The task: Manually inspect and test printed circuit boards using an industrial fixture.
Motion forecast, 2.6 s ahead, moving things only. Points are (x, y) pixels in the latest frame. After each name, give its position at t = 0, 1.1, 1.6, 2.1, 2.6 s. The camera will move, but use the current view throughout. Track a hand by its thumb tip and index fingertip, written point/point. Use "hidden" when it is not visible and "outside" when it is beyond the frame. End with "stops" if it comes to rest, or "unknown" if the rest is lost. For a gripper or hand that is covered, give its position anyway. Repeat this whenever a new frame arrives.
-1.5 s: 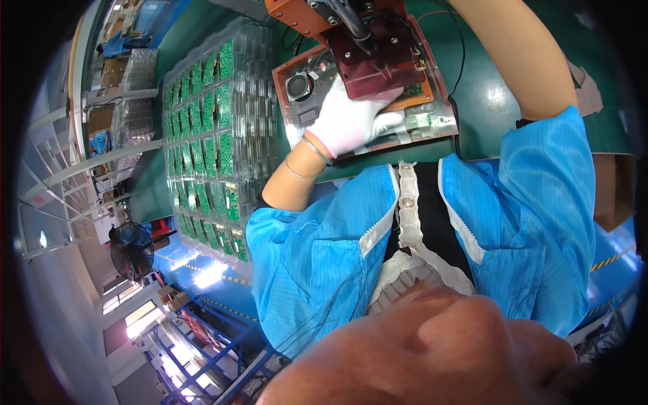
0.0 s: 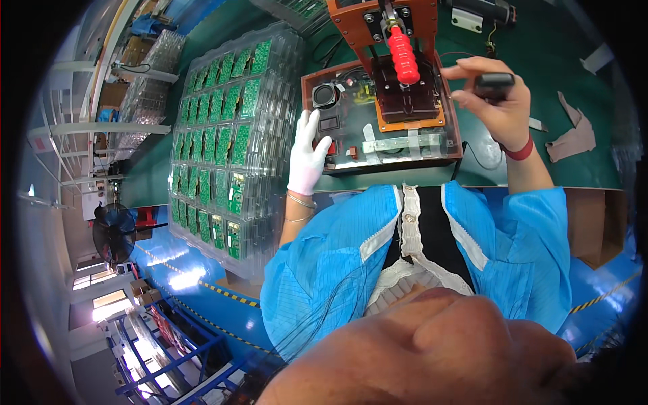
black handheld remote: (493, 85) (472, 141) (491, 120) stops
right hand: (454, 100)/(456, 60) (456, 155)/(457, 126) (490, 109)/(480, 102) stops

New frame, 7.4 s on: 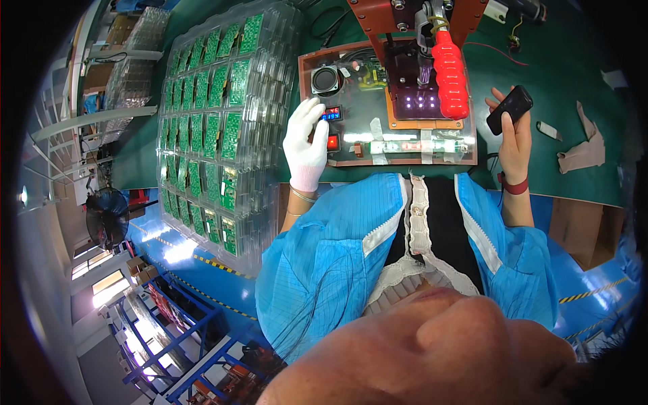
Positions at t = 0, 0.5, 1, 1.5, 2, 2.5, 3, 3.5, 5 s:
black handheld remote: hidden hidden (509, 112) (456, 172) (430, 169) (437, 172) (448, 169) (431, 170) (433, 169)

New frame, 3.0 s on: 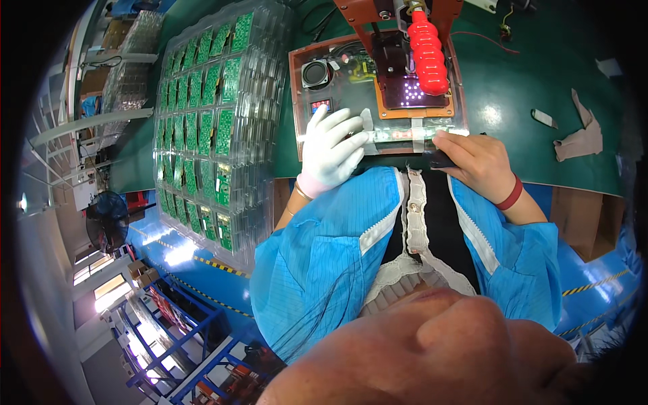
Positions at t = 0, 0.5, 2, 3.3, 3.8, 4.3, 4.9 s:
black handheld remote: (441, 159) (424, 160) (426, 159) (427, 158) (431, 157) (475, 141) (489, 121)
right hand: (443, 161)/(438, 137) (438, 166)/(426, 134) (435, 167)/(422, 131) (434, 167)/(423, 130) (433, 168)/(424, 130) (446, 159)/(449, 117) (506, 106)/(473, 97)

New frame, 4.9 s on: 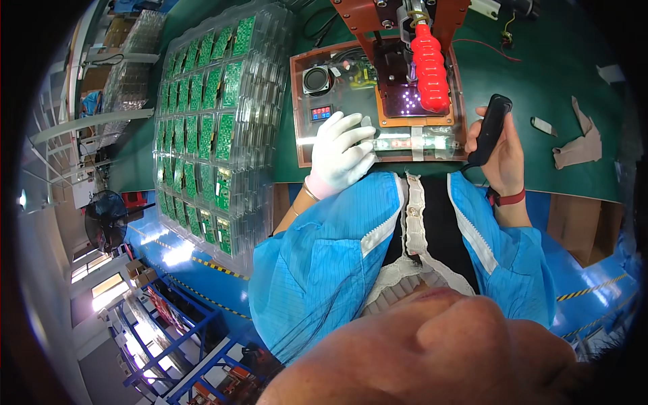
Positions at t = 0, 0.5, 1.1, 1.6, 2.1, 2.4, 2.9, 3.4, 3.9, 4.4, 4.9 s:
black handheld remote: (489, 130) (500, 126) (500, 126) (494, 118) (495, 119) (495, 119) (496, 121) (498, 121) (483, 144) (476, 136) (477, 149)
right hand: (507, 114)/(475, 105) (516, 107)/(492, 113) (515, 106)/(491, 111) (504, 105)/(485, 91) (504, 111)/(487, 92) (503, 112)/(485, 93) (504, 110)/(487, 93) (510, 111)/(490, 95) (470, 146)/(474, 124) (461, 145)/(465, 124) (459, 157)/(463, 133)

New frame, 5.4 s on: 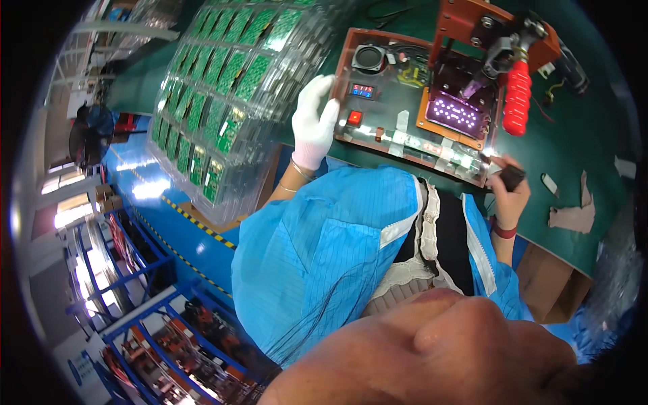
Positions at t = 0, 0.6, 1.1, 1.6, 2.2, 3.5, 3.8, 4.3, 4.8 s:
red-handled toggle clamp lever: (517, 98) (507, 84) (509, 9) hidden hidden hidden (521, 14) hidden hidden
black handheld remote: (510, 177) (512, 159) (555, 39) hidden hidden hidden (548, 18) hidden hidden
green circuit board: (454, 113) (457, 120) (460, 126) (446, 123) (203, 123) (213, 120) stops
green circuit board: (231, 127) (231, 127) (231, 127) (231, 127) (231, 127) (297, 53) (410, 80) (394, 87) (402, 90)
left hand: (334, 111)/(335, 87) (344, 115)/(343, 87) (436, 143)/(441, 121) (441, 134)/(448, 126) (196, 118)/(194, 106) (295, 64)/(282, 16) (392, 93)/(397, 69) (373, 97)/(388, 73) (388, 108)/(405, 93)
right hand: (489, 175)/(504, 155) (501, 111)/(518, 105) unknown

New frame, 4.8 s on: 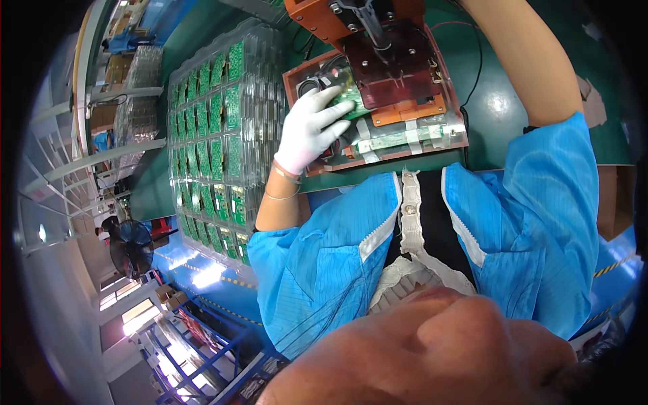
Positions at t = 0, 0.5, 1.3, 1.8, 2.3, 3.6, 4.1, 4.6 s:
red-handled toggle clamp lever: hidden hidden hidden outside (421, 71) stops
black handheld remote: hidden hidden hidden hidden (505, 98) (485, 105) (487, 96) (488, 95)
green circuit board: (349, 101) (411, 104) (418, 102) (401, 100) stops
left hand: (346, 125)/(351, 104) (399, 123)/(401, 95) (416, 143)/(405, 99) (334, 145)/(326, 114) (318, 138)/(305, 114) (311, 139)/(305, 118) stops

